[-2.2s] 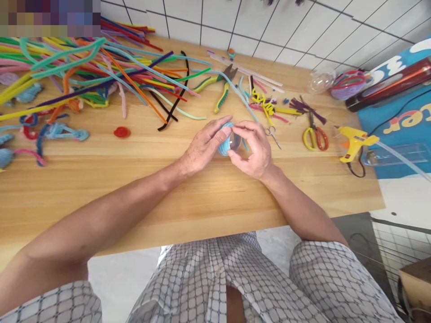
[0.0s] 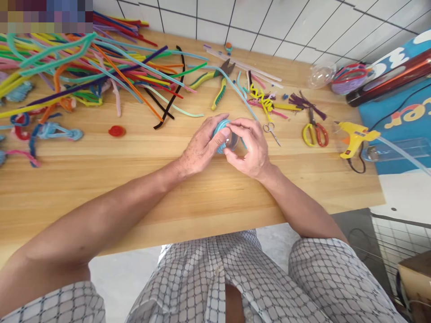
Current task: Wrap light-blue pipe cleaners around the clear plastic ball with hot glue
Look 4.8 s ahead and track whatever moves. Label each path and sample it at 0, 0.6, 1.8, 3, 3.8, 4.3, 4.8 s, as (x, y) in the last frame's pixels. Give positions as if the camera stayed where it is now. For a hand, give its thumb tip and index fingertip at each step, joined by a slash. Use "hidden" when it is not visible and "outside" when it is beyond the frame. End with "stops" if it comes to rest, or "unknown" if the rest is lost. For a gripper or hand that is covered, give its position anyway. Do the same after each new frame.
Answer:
left hand: (229, 131)/(232, 117) (228, 130)/(233, 117) (235, 143)/(231, 115) (222, 120)/(231, 117) (232, 135)/(231, 117) (233, 139)/(230, 116) (230, 136)/(228, 114)

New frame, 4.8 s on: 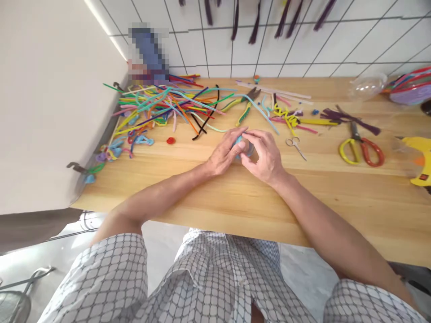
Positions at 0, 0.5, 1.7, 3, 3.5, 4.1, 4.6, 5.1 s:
left hand: (243, 145)/(248, 129) (243, 147)/(246, 130) (246, 152)/(251, 133) (245, 134)/(251, 131) (243, 140)/(249, 132) (243, 145)/(249, 131) (249, 152)/(249, 131) (253, 157)/(249, 132)
right hand: (242, 153)/(240, 134) (240, 152)/(238, 137) (245, 154)/(249, 135) (237, 152)/(242, 133) (238, 155)/(242, 134) (238, 157)/(241, 134) (238, 160)/(243, 133) (242, 166)/(247, 134)

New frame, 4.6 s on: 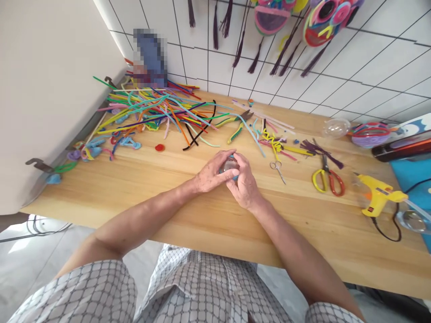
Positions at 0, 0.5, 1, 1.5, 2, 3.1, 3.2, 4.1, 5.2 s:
clear plastic ball with light-blue pipe cleaner wrapping: (230, 167) (233, 167) (234, 168) (233, 166) (238, 164) (237, 171) (237, 172) (240, 172) (237, 169)
left hand: (237, 173)/(238, 152) (239, 177)/(239, 152) (241, 178)/(241, 153) (240, 177)/(238, 151) (245, 176)/(243, 150) (239, 186)/(243, 156) (239, 186)/(243, 157) (238, 182)/(247, 157) (240, 185)/(239, 151)
right hand: (226, 177)/(233, 153) (229, 184)/(236, 155) (227, 184)/(237, 154) (240, 165)/(233, 153) (246, 155)/(243, 143) (229, 182)/(240, 154) (230, 181)/(240, 155) (230, 185)/(242, 155) (233, 182)/(244, 156)

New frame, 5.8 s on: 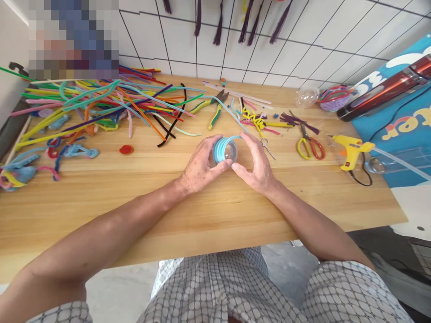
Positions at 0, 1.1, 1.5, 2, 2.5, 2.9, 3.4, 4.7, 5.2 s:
left hand: (232, 163)/(224, 136) (234, 169)/(230, 142) (235, 171)/(231, 143) (236, 172)/(231, 142) (236, 171)/(231, 144) (235, 169)/(230, 143) (234, 169)/(229, 143) (233, 170)/(233, 145) (230, 169)/(234, 145)
right hand: (232, 165)/(239, 134) (249, 161)/(237, 165) (239, 162)/(231, 155) (237, 164)/(229, 153) (237, 164)/(231, 151) (238, 167)/(231, 149) (235, 167)/(229, 150) (236, 151)/(236, 153) (235, 153)/(236, 153)

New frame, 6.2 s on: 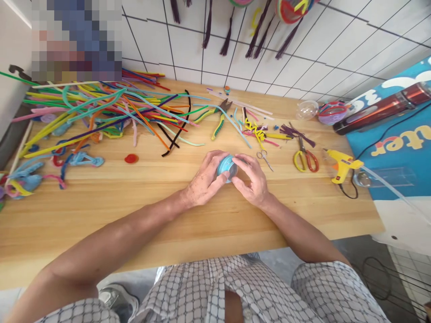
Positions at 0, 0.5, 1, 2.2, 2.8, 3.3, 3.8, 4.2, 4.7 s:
yellow hot glue gun: (344, 163) (344, 163) (344, 163) (344, 163) (344, 163) (344, 162) (312, 160) (277, 158) (271, 161)
left hand: (228, 174)/(231, 156) (227, 173)/(230, 154) (227, 173)/(231, 154) (234, 182)/(236, 158) (233, 180)/(232, 157) stops
right hand: (232, 177)/(231, 159) (231, 178)/(231, 158) (232, 178)/(231, 157) (234, 178)/(231, 157) (252, 160)/(250, 156) (336, 175)/(352, 174) unknown

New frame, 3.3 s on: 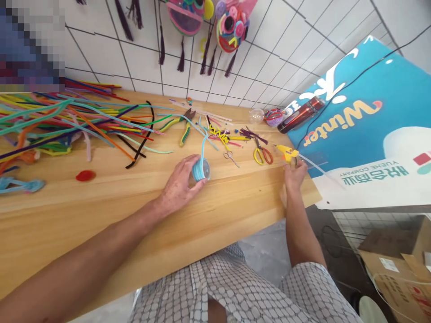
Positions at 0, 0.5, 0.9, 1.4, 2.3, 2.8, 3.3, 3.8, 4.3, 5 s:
yellow hot glue gun: (288, 153) (266, 154) (238, 155) (234, 158) (237, 159) stops

